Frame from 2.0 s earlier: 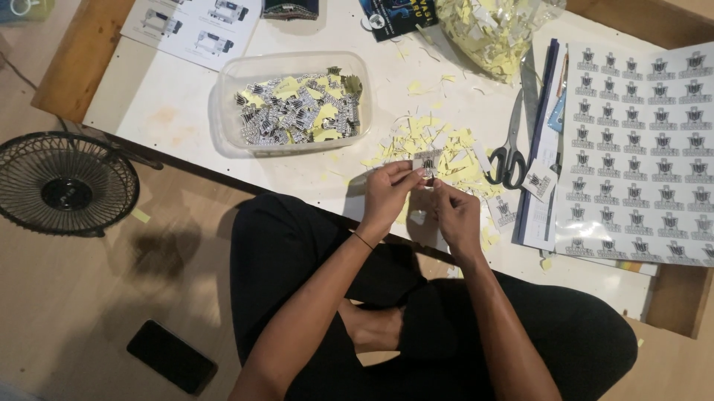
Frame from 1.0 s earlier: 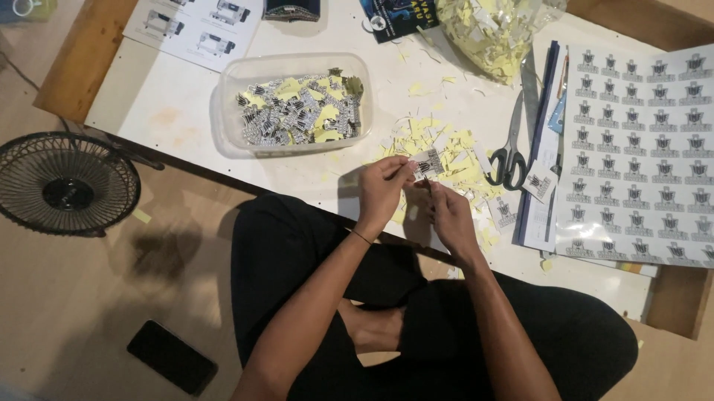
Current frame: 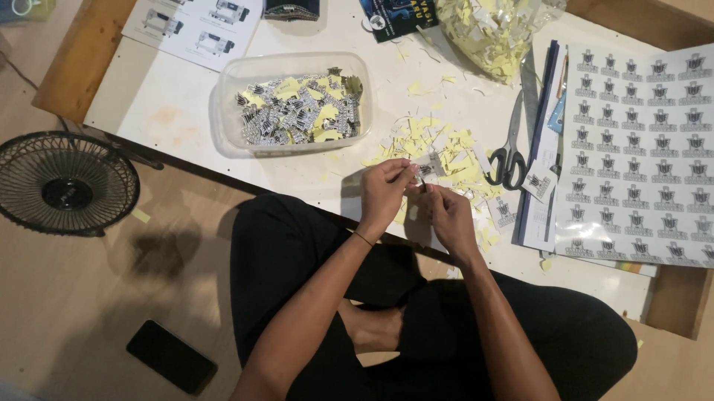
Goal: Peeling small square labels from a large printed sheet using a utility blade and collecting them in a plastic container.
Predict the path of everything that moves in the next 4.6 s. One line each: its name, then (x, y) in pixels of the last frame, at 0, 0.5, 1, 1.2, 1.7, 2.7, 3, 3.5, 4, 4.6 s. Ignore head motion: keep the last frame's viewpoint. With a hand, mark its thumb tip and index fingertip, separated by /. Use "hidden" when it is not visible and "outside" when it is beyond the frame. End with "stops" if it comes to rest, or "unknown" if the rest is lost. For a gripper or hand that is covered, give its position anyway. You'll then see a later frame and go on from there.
small printed square label: (427, 167) (429, 167) (429, 165) (435, 168) (435, 171) (433, 164) (442, 172) (422, 169) stops
small black snips: (425, 187) (448, 198) (447, 197) (460, 192) (461, 189) (451, 188) (461, 190) (444, 192) stops
left hand: (415, 167)/(410, 166) (416, 167)/(413, 164) (417, 167)/(412, 158) (424, 175)/(419, 162) (423, 174)/(422, 168) (421, 174)/(416, 167) (432, 186)/(427, 171) (425, 177)/(420, 167) (429, 178)/(422, 170) (431, 180)/(424, 172)
right hand: (433, 184)/(417, 198) (428, 190)/(439, 178) (431, 197)/(430, 184) (440, 183)/(442, 179) (447, 183)/(448, 176) (462, 177)/(442, 187) (442, 180)/(445, 195) (454, 178)/(433, 192) (449, 178)/(434, 202) (452, 176)/(435, 200)

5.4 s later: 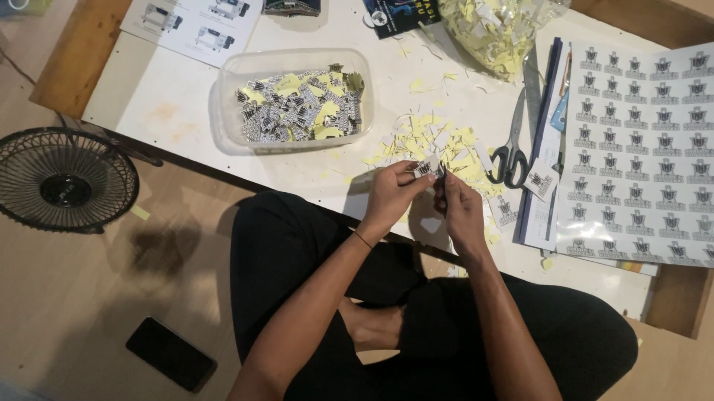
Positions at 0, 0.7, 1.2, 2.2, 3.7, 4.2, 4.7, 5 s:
small printed square label: (425, 167) (425, 167) (424, 167) (425, 168) (432, 181) (427, 177) (425, 159) (427, 160)
small black snips: (441, 186) (438, 187) (439, 188) (438, 188) (443, 191) (459, 183) (458, 196) (437, 184)
left hand: (432, 178)/(424, 171) (430, 176)/(425, 169) (429, 176)/(424, 170) (429, 178)/(425, 174) (436, 186)/(434, 185) (431, 177)/(424, 168) (417, 170)/(413, 162) (418, 169)/(416, 163)
right hand: (451, 175)/(436, 198) (448, 177)/(436, 200) (448, 176)/(440, 203) (448, 177)/(438, 202) (449, 174)/(431, 189) (445, 180)/(442, 180) (443, 176)/(449, 162) (446, 174)/(432, 174)

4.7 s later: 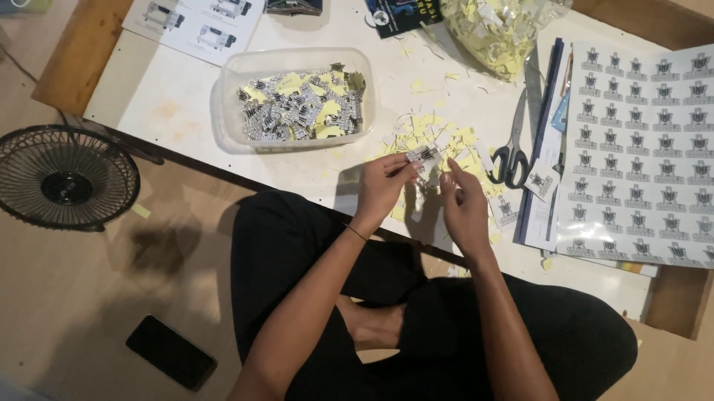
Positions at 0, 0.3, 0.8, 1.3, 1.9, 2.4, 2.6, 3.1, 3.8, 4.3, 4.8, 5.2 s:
small printed square label: (424, 157) (426, 157) (431, 163) (431, 164) (421, 164) (423, 166) (424, 167) (422, 164) (436, 182) (425, 169) stops
small black snips: (456, 194) (436, 182) (431, 185) (429, 184) (429, 187) (430, 188) (431, 189) (447, 196) (458, 190) (442, 198) stops
left hand: (415, 167)/(412, 160) (417, 167)/(415, 161) (419, 171)/(416, 164) (421, 172)/(417, 165) (414, 168)/(415, 169) (419, 170)/(417, 171) (420, 170)/(417, 172) (416, 168)/(413, 172) (428, 190)/(434, 178) (421, 173)/(417, 163) (424, 173)/(417, 163) (427, 176)/(418, 164)
right hand: (442, 174)/(448, 160) (445, 172)/(430, 172) (436, 177)/(432, 208) (434, 177)/(430, 206) (429, 178)/(427, 208) (434, 177)/(434, 209) (434, 177)/(433, 209) (426, 185)/(423, 187) (448, 184)/(451, 196) (446, 174)/(440, 199) (443, 180)/(435, 203) (442, 180)/(436, 204)

